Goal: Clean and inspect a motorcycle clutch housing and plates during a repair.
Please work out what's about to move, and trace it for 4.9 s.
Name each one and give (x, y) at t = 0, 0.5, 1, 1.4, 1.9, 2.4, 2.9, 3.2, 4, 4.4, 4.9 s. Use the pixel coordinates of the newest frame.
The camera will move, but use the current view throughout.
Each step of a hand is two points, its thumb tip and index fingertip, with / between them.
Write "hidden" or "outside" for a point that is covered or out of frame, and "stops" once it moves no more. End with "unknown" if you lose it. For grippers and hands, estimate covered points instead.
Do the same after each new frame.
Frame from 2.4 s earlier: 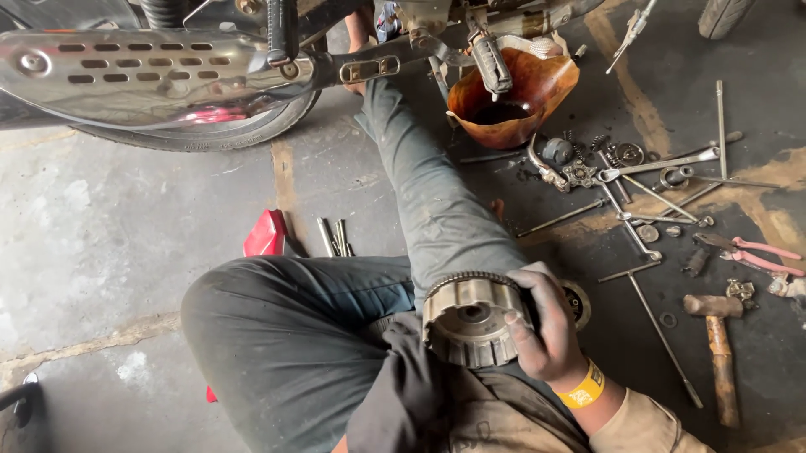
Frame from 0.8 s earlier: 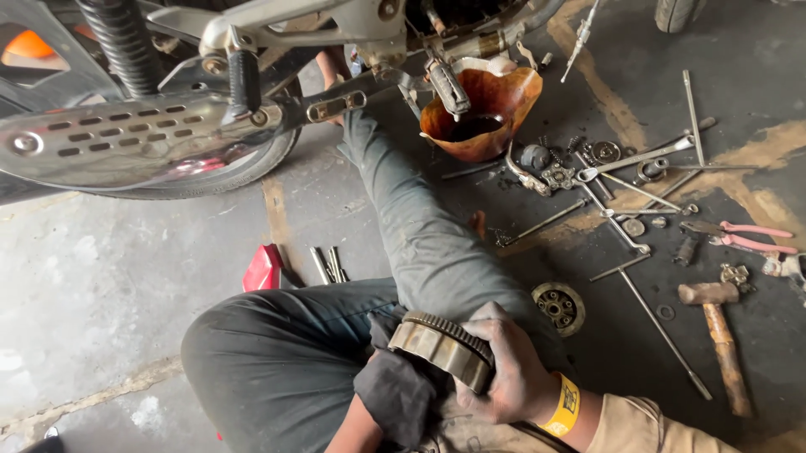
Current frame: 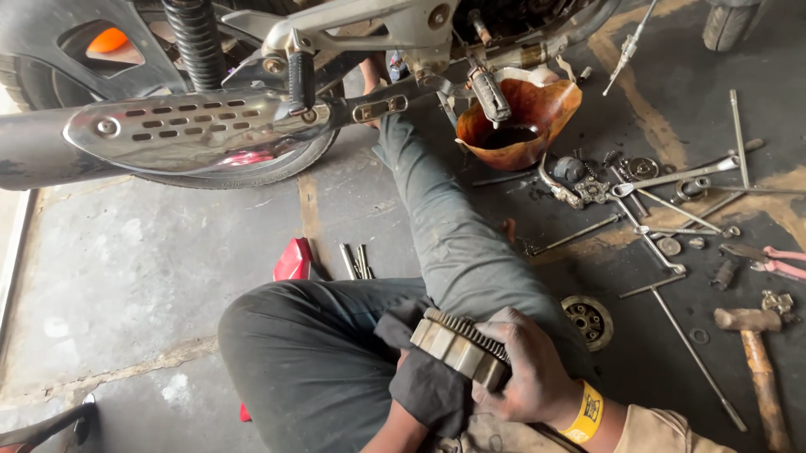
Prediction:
metal clutch housing with gear teeth: (461, 349) (469, 334) (472, 329) (474, 335) (478, 329) (477, 320) (455, 331) (469, 345) (460, 324) (455, 327) (471, 304)
dark grey cleaning rag: (426, 377) (407, 391) (423, 369) (413, 389) (439, 357) (420, 361) (436, 365) (425, 386) (429, 361) (443, 353) (426, 370)
left hand: (463, 364)/(466, 340) (446, 379)/(453, 355) (447, 357)/(455, 328) (452, 379)/(462, 334) (469, 337)/(477, 306) (454, 332)/(461, 309) (487, 328)/(490, 320) (452, 375)/(466, 350) (464, 352)/(473, 323) (480, 353)/(477, 332) (446, 340)/(440, 319)
right hand: (468, 381)/(480, 328) (490, 347)/(497, 303) (481, 352)/(496, 309) (492, 354)/(502, 308) (484, 363)/(509, 319) (503, 362)/(525, 300) (481, 362)/(488, 310) (497, 361)/(505, 317) (473, 365)/(491, 303) (473, 356)/(483, 307) (495, 338)/(512, 279)

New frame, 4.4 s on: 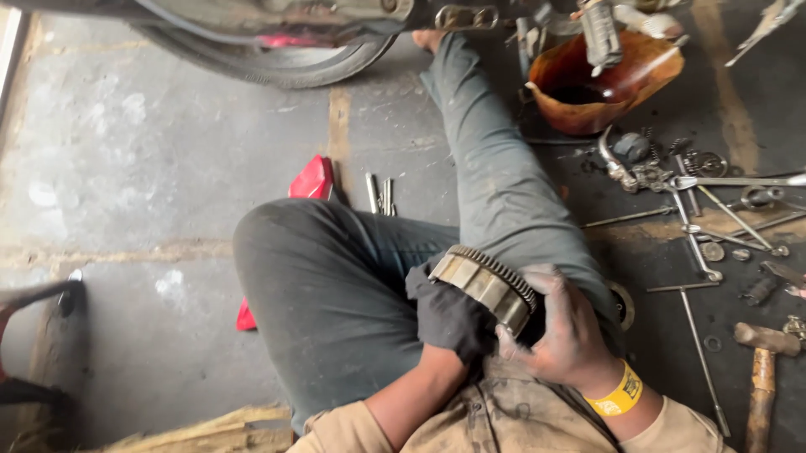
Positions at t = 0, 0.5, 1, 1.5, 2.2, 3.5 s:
metal clutch housing with gear teeth: (485, 291) (502, 271) (528, 274) (513, 274) (519, 279) (509, 288)
dark grey cleaning rag: (451, 315) (431, 328) (439, 300) (434, 315) (458, 306) (445, 311)
left hand: (489, 321)/(490, 300) (458, 303)/(455, 281) (433, 280)/(432, 276) (457, 259)/(466, 287) (501, 279)/(472, 259) (477, 276)/(462, 263)
right hand: (498, 324)/(522, 275) (522, 309)/(553, 253) (528, 316)/(559, 247) (524, 306)/(546, 248) (533, 314)/(563, 260) (520, 329)/(548, 272)

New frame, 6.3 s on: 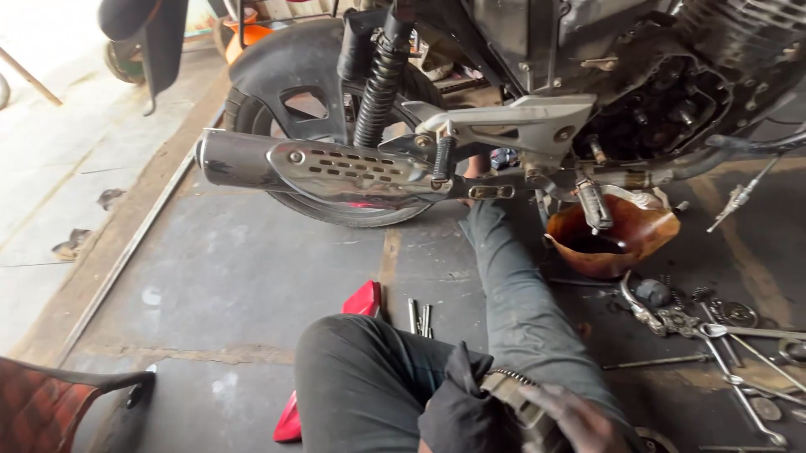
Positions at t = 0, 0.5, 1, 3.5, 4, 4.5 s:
metal clutch housing with gear teeth: (523, 405) (518, 400) (513, 395) hidden hidden (529, 389)
dark grey cleaning rag: hidden hidden (446, 386) hidden hidden (472, 410)

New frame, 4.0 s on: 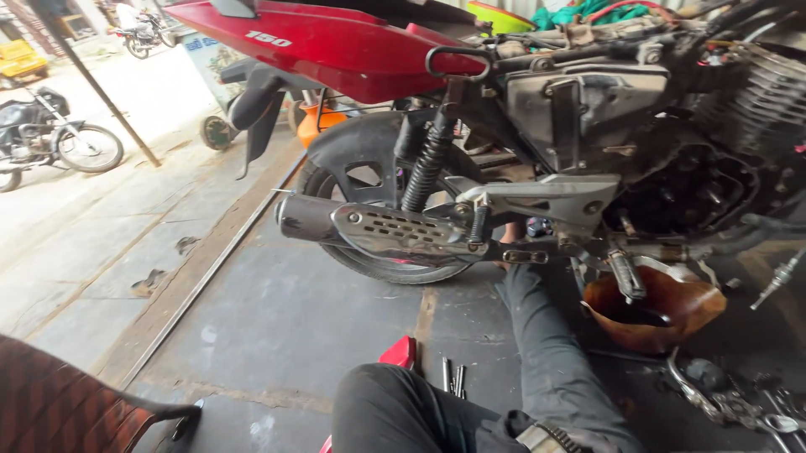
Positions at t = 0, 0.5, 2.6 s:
metal clutch housing with gear teeth: hidden (566, 451) (547, 424)

